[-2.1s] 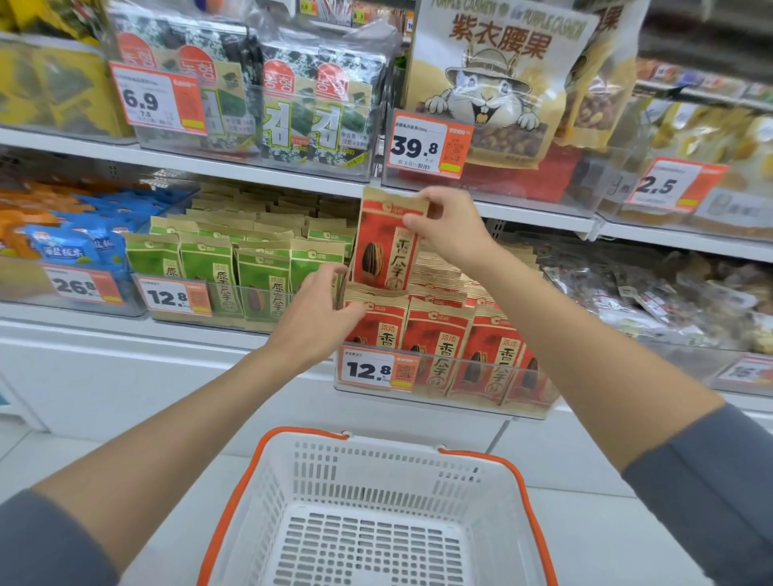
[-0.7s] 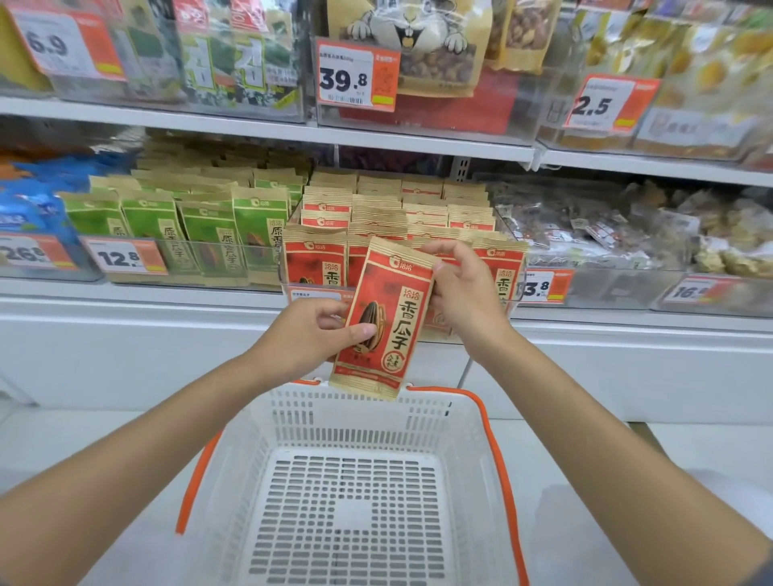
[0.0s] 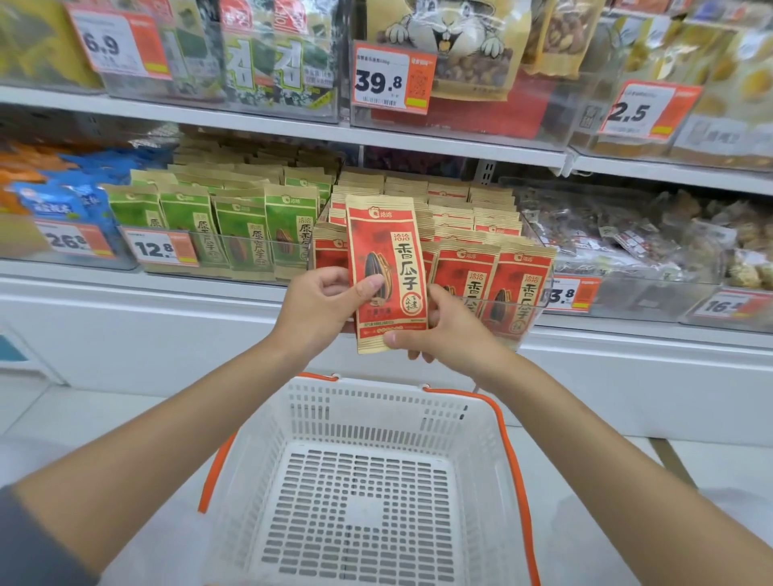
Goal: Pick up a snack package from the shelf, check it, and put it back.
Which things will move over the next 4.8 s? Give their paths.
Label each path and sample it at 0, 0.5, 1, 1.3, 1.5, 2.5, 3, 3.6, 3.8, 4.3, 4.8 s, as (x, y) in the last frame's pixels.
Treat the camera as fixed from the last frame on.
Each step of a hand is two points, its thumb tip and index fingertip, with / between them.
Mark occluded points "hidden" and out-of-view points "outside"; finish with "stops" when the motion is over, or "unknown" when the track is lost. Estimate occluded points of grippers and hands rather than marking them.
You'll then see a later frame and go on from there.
red sunflower seed packet: (386, 273) (378, 261) (377, 250) (380, 264) (385, 272) (408, 325) (408, 331) (389, 277) (390, 269) (380, 251) (363, 265)
left hand: (378, 278)/(375, 285) (366, 265)/(362, 254) (398, 282)/(396, 256) (392, 290)/(403, 274) (399, 303)/(397, 267) (409, 356)/(419, 336) (381, 353)/(411, 322) (377, 286)/(391, 267) (374, 274)/(388, 246) (368, 266)/(376, 249) (383, 280)/(390, 279)
right hand: (385, 343)/(397, 304) (416, 338)/(387, 287) (388, 340)/(380, 266) (400, 342)/(384, 272) (390, 340)/(381, 278) (394, 285)/(421, 260) (436, 270)/(428, 287) (385, 343)/(398, 286) (406, 339)/(405, 283) (411, 319)/(407, 277) (393, 333)/(382, 284)

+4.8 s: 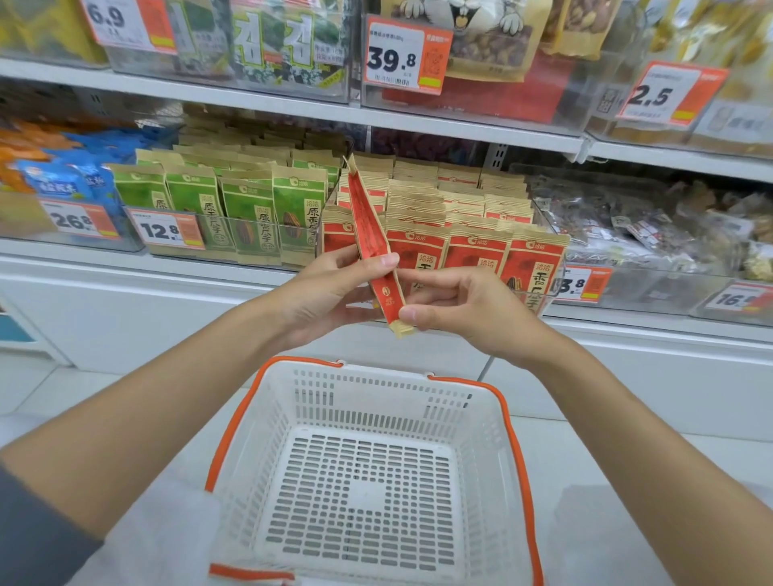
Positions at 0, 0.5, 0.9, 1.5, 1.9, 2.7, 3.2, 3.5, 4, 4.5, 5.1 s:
red sunflower seed packet: (374, 248) (399, 296) (409, 330) (417, 315) (421, 277) (354, 208) (356, 213) (356, 213) hidden hidden hidden
red sunflower seed packet: hidden hidden hidden hidden hidden hidden (358, 198) (357, 188) (410, 118) (420, 288) (431, 300)
left hand: (394, 264)/(401, 263) (416, 325)/(425, 289) (411, 361)/(430, 337) (400, 308)/(413, 295) (386, 288)/(385, 244) (371, 267)/(342, 208) (365, 260)/(333, 183) (365, 263)/(336, 184) (321, 189)/(319, 157) (394, 286)/(401, 292) (408, 308)/(414, 298)
right hand: (403, 318)/(392, 268) (422, 269)/(420, 238) (416, 266)/(419, 239) (436, 274)/(437, 251) (443, 251)/(443, 230) (368, 194)/(365, 200) (371, 199)/(371, 185) (367, 188)/(384, 195) (457, 67)/(452, 49) (453, 236)/(453, 223) (463, 233)/(461, 239)

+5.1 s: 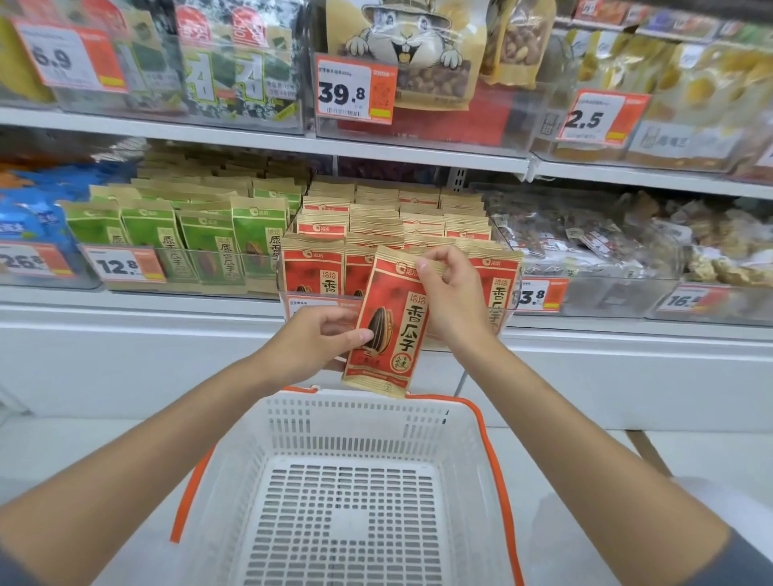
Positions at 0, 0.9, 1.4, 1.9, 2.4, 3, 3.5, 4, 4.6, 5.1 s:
red sunflower seed packet: (393, 323) (359, 272) (358, 273) (347, 284) (349, 285) (377, 322) (371, 320) (378, 323) (366, 311) (372, 327)
left hand: (370, 332)/(376, 321) (337, 282)/(346, 284) (349, 279)/(343, 267) (357, 287)/(369, 295) (347, 288)/(373, 306) (371, 328)/(393, 312) (373, 317)/(390, 324) (355, 316)/(372, 302) (345, 303)/(367, 291) (380, 326)/(385, 296)
right hand: (418, 256)/(417, 261) (373, 335)/(374, 292) (381, 320)/(360, 283) (351, 346)/(336, 309) (363, 347)/(350, 312) (375, 271)/(399, 236) (379, 276)/(395, 250) (415, 274)/(411, 273) (412, 267)/(399, 285) (388, 285)/(391, 307)

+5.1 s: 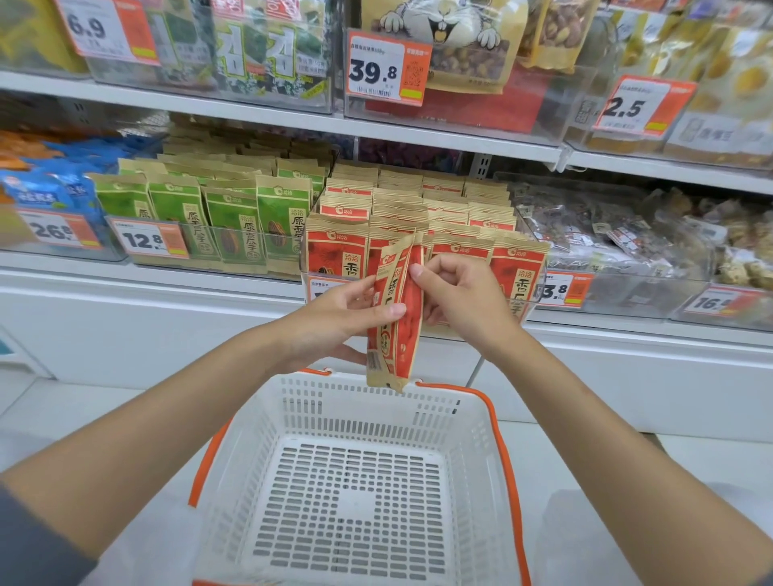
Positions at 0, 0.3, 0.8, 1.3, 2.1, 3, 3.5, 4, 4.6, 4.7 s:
red sunflower seed packet: (396, 311) (395, 309) (405, 299) (402, 285) (394, 128) (371, 129) (344, 216) (341, 213) hidden hidden
red sunflower seed packet: hidden hidden hidden hidden hidden hidden (341, 194) (341, 194) (374, 114) (396, 118)
left hand: (406, 310)/(410, 280) (399, 303)/(405, 277) (379, 280)/(405, 267) (382, 279)/(388, 256) (322, 210)/(315, 240) (322, 208)/(332, 207) (318, 212)/(329, 205) (321, 208)/(330, 204) (307, 178)/(315, 165) (313, 171)/(321, 158)
right hand: (414, 269)/(416, 291) (409, 269)/(408, 290) (421, 268)/(443, 227) (426, 257)/(437, 233) (432, 120)/(444, 112) (407, 124)/(417, 104) (362, 214)/(355, 215) (363, 192)/(358, 176) (411, 82)/(407, 69) (440, 73)/(436, 50)

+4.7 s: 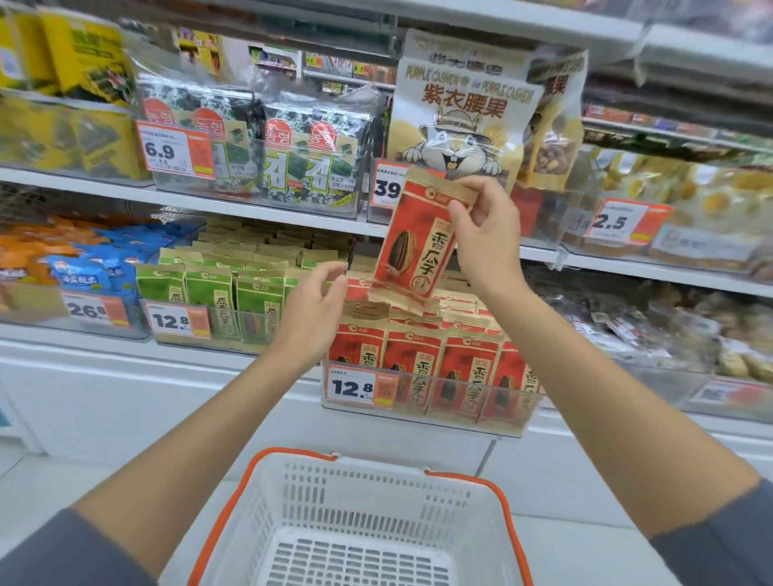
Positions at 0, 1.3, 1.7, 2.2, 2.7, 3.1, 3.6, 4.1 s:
red sunflower seed packet: (419, 240) (414, 361) (406, 353) (403, 344) (399, 336) (406, 365) (421, 411) (427, 402)
left hand: (342, 275)/(348, 262) (398, 372)/(400, 370) (390, 356)/(394, 360) (382, 343)/(381, 331) (417, 374)/(392, 335) (421, 416)/(408, 354) (416, 463)/(428, 382) (428, 436)/(440, 394)
right hand: (455, 203)/(451, 187) (440, 357)/(459, 322) (397, 415)/(415, 375) (431, 423)/(408, 367) (418, 417)/(404, 361) (421, 407)/(411, 360) (430, 356)/(434, 313) (433, 349)/(441, 317)

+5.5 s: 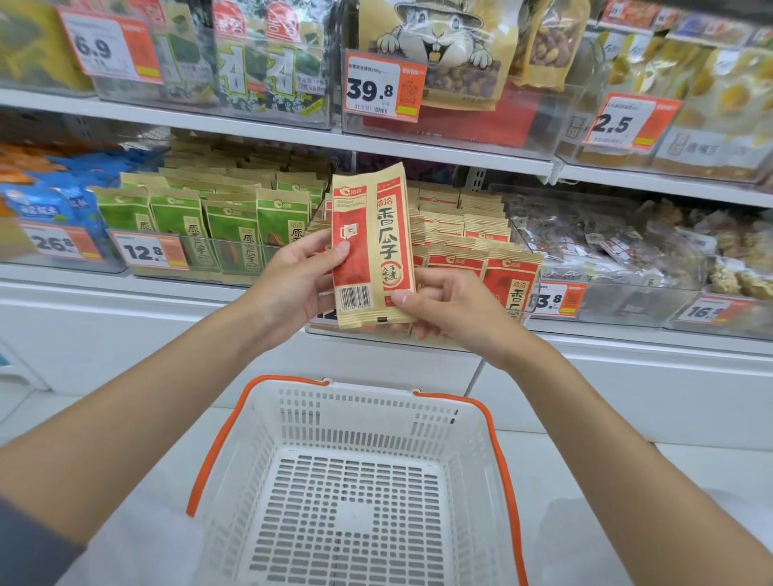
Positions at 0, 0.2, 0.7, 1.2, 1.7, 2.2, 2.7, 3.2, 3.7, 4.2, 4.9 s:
red sunflower seed packet: (372, 248) (375, 241) (366, 241) (366, 263) (404, 300) (403, 269) (371, 124) (342, 204) (342, 214) (342, 227) hidden
red sunflower seed packet: hidden hidden hidden hidden hidden hidden hidden hidden hidden (349, 211) (387, 165)
left hand: (350, 248)/(361, 232) (352, 247)/(351, 221) (383, 280)/(375, 237) (352, 315)/(388, 260) (379, 276)/(404, 282) (346, 240)/(363, 233) (358, 261)/(341, 206) (357, 259)/(342, 212) (357, 266)/(336, 199) (356, 263)/(335, 200) (331, 168)/(342, 167)
right hand: (398, 300)/(383, 284) (396, 300)/(383, 280) (376, 309)/(376, 247) (381, 302)/(386, 243) (405, 284)/(438, 199) (421, 259)/(435, 201) (395, 122)/(409, 70) (364, 190)/(359, 185) (365, 207)/(365, 210) (357, 205)/(354, 186) (430, 106)/(419, 95)

